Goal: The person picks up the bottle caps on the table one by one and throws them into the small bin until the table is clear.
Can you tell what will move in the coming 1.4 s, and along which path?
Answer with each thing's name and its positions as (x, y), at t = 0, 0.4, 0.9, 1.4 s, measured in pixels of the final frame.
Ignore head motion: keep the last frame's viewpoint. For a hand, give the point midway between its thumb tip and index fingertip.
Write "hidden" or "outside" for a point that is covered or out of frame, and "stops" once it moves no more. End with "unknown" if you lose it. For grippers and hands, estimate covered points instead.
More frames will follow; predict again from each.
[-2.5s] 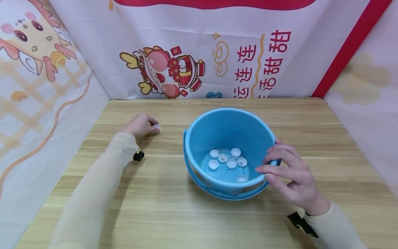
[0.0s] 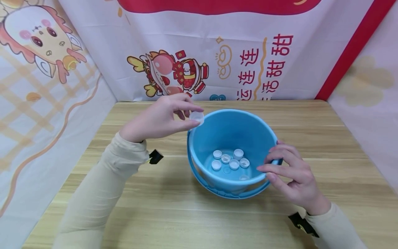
white plastic bottle cap: (197, 118) (218, 108) (230, 111) hidden
left hand: (198, 119) (219, 111) (232, 112) unknown

